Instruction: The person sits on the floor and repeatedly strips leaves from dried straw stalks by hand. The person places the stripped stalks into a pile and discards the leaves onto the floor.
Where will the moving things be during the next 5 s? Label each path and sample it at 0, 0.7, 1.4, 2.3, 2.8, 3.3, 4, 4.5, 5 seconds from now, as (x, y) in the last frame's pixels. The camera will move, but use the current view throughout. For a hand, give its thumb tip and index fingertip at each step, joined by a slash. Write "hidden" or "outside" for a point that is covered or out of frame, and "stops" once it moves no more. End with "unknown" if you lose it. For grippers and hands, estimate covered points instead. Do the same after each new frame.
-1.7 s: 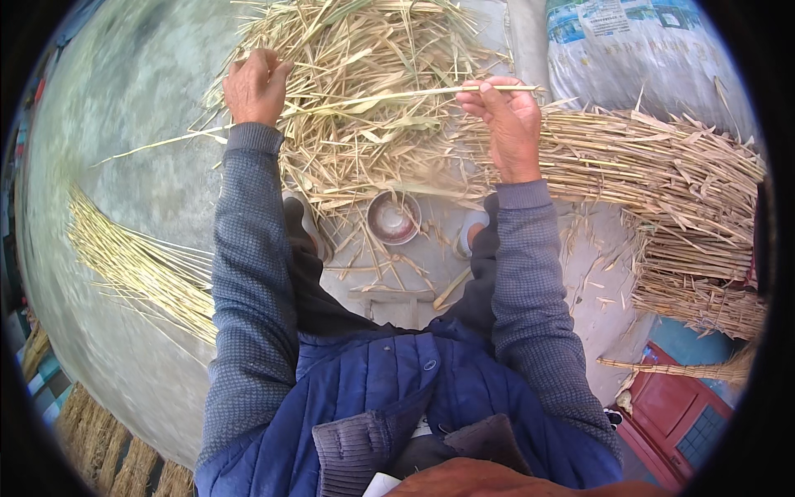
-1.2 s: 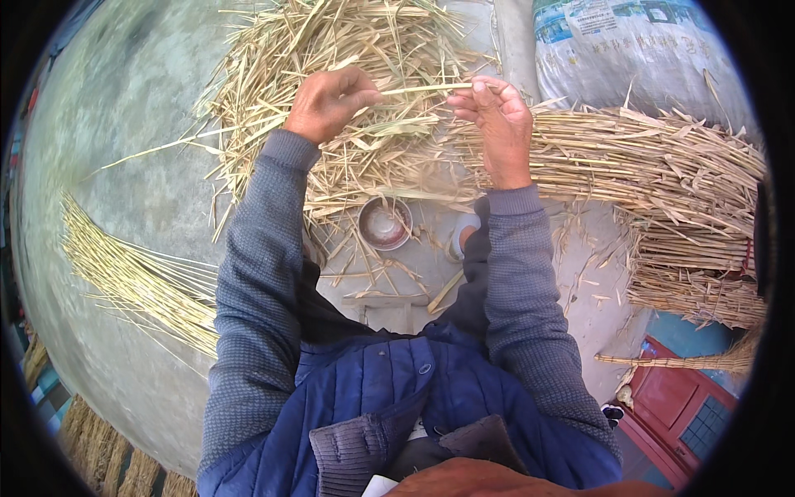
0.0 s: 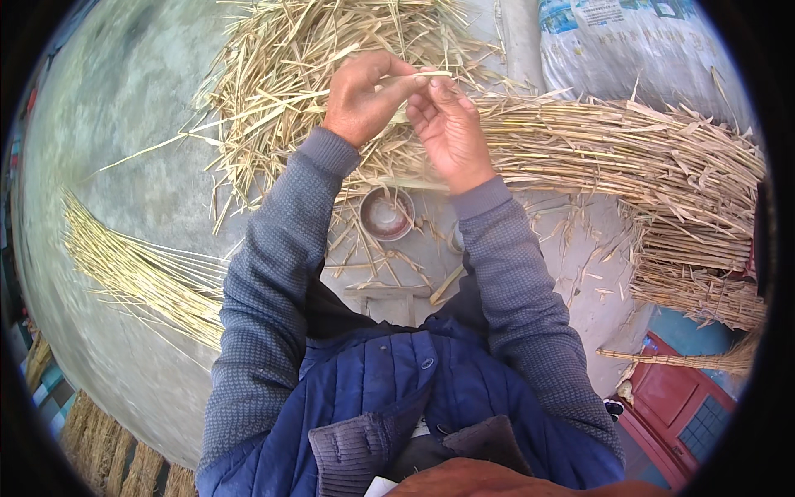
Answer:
dried straw stalk: (276, 107) (259, 107) (278, 128) (231, 116) (157, 187) (158, 309) hidden hidden hidden
left hand: (412, 79)/(407, 72) (410, 84)/(397, 79) (379, 110)/(367, 113) (367, 117)/(354, 111) (250, 165)/(246, 163) (190, 312)/(187, 312) (233, 184)/(228, 177) (341, 214)/(337, 196) (337, 228)/(332, 207)
right hand: (441, 82)/(430, 76) (411, 85)/(414, 64) (473, 70)/(471, 71) (421, 121)/(416, 119) (377, 169)/(376, 166) (398, 180)/(402, 164) (405, 216)/(410, 212) (381, 215)/(388, 213) (415, 52)/(425, 49)

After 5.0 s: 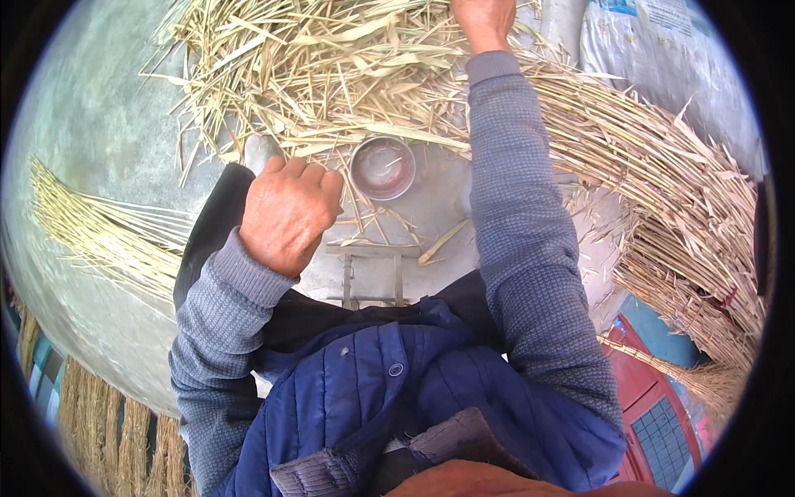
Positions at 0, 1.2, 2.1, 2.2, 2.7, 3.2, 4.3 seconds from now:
long dried straw stalk: hidden hidden (541, 38) (543, 37) (504, 84) (543, 74) (532, 41)
left hand: (330, 211)/(325, 185) (344, 205)/(344, 177) (294, 46)/(286, 39) (283, 53)/(279, 49) (242, 65)/(234, 62) (287, 96)/(278, 77) (188, 99)/(178, 101)
right hand: outside (606, 102)/(604, 101) (597, 68)/(587, 50) (596, 66)/(592, 51) (531, 86)/(526, 88) (556, 63)/(554, 64) (583, 46)/(578, 41)

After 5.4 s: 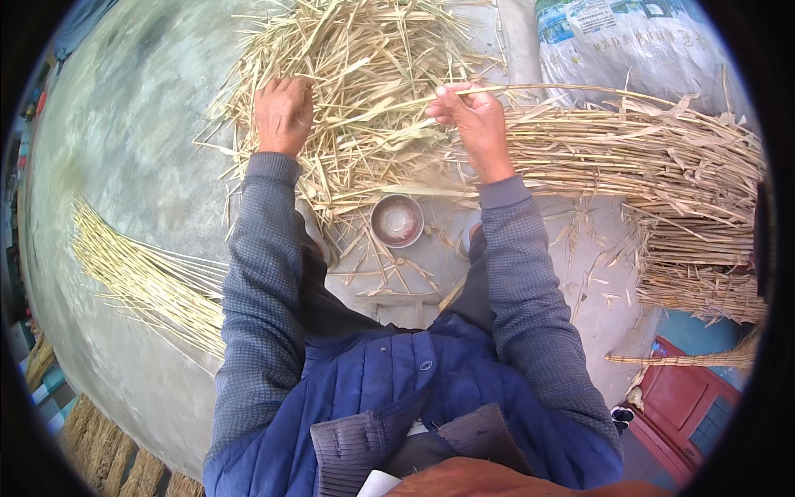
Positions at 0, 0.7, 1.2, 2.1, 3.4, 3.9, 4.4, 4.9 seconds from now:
long dried straw stalk: (491, 88) (512, 87) (495, 92) (451, 96) (424, 99) (456, 97) (460, 80) (461, 90)
left hand: (318, 91)/(314, 84) (349, 117)/(339, 115) (385, 108)/(377, 100) (368, 109)/(357, 97) (319, 115)/(316, 113) (364, 122)/(358, 110) (292, 129)/(284, 127) (401, 118)/(391, 104)
right hand: (440, 89)/(439, 91) (437, 93)/(431, 92) (431, 92)/(426, 92) (416, 96)/(413, 100) (421, 97)/(418, 96) (397, 105)/(393, 104) (481, 82)/(474, 86) (462, 86)/(452, 81)

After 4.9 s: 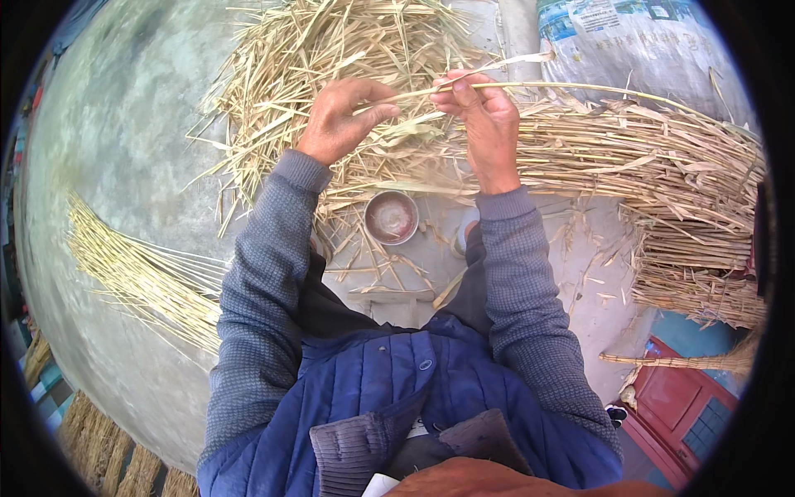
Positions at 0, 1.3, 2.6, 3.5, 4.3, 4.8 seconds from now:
long dried straw stalk: (460, 87) (461, 92) (431, 98) (434, 94) (411, 99) (405, 92)
left hand: (396, 115)/(386, 100) (374, 110)/(367, 101) (374, 114)/(369, 106) (387, 105)/(383, 96) (396, 102)/(390, 95) (325, 71)/(304, 61)
right hand: (461, 82)/(451, 77) (427, 87)/(419, 85) (437, 88)/(429, 92) (416, 91)/(414, 92) (430, 90)/(428, 92) (438, 88)/(434, 84)

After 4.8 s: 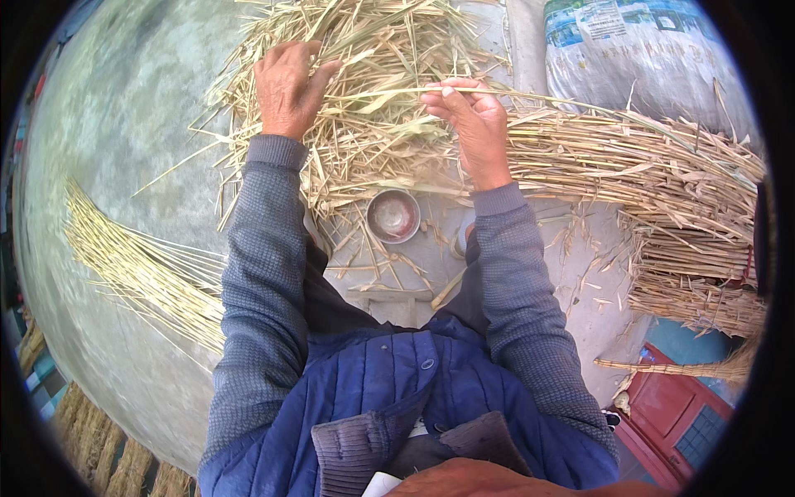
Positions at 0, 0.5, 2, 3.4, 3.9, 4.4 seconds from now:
long dried straw stalk: (416, 91) (410, 84) (400, 89) (393, 96) (399, 95) (419, 74)
left hand: (336, 66)/(316, 55) (323, 96)/(316, 96) (362, 100)/(354, 96) (407, 102)/(398, 96) (378, 85)/(362, 66) (394, 78)/(392, 79)
right hand: (449, 88)/(445, 84) (474, 75)/(465, 78) (462, 87)/(455, 84) (451, 88)/(443, 86) (461, 88)/(454, 88) (517, 83)/(510, 79)

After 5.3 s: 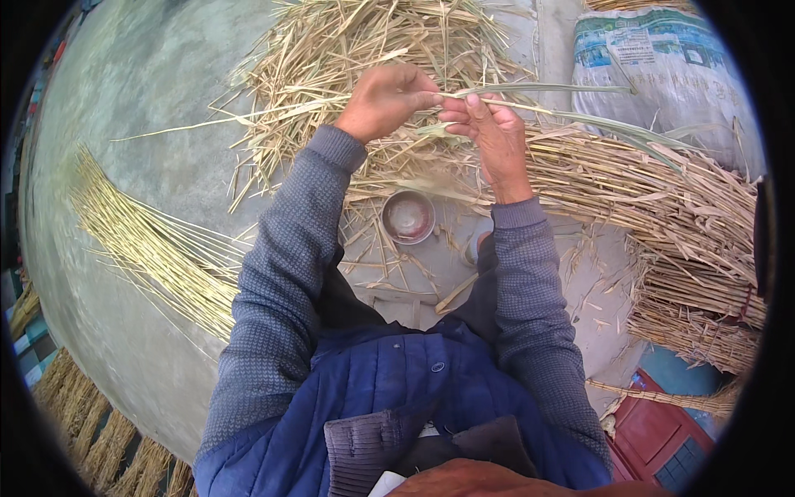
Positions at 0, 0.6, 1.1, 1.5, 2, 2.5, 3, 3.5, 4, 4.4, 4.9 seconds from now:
long dried straw stalk: (391, 97) (396, 91) (386, 105) (360, 124) (357, 134) (348, 123) (350, 129) (329, 153) (255, 155) (191, 201) (174, 318)
green leafy straw top: hidden hidden hidden hidden hidden hidden (591, 100) (453, 58) (460, 50) stops
left hand: (437, 98)/(429, 92) (387, 90)/(378, 84) (407, 107)/(400, 101) (395, 133)/(386, 128) (388, 138)/(378, 133) (382, 126)/(372, 122) (382, 129)/(371, 124) (388, 164)/(381, 157) (321, 156)/(314, 149) (216, 194)/(210, 191) (189, 330)/(187, 322)
right hand: (473, 97)/(457, 97) (481, 92)/(468, 91) (460, 101)/(462, 97) (439, 131)/(443, 127) (458, 124)/(455, 124) (493, 112)/(492, 108) (468, 115)/(475, 108) (450, 147)/(453, 136) (524, 96)/(537, 86) (586, 157)/(592, 160) (585, 157)/(587, 153)

